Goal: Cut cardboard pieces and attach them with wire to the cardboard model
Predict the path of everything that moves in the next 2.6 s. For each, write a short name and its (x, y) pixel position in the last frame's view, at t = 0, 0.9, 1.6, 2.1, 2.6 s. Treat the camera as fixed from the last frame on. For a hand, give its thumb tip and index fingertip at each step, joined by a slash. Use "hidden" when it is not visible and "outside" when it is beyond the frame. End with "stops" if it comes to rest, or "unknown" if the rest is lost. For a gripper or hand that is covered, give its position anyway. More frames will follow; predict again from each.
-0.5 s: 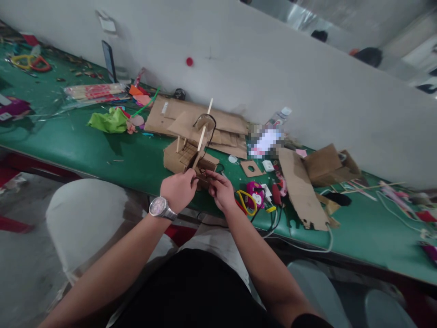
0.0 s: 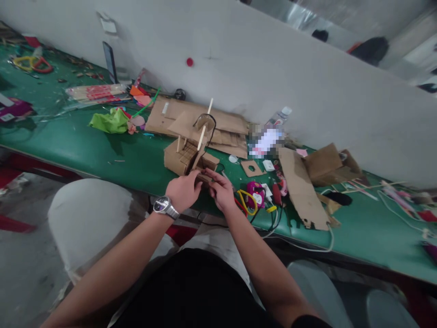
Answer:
left hand: (199, 183)/(199, 174) (201, 175)/(199, 178) (204, 180)/(203, 182) (204, 179)/(201, 183) (198, 183)/(192, 190)
right hand: (209, 183)/(206, 169) (205, 182)/(204, 170) (205, 181)/(203, 179) (205, 182)/(204, 182) (206, 176)/(203, 177)

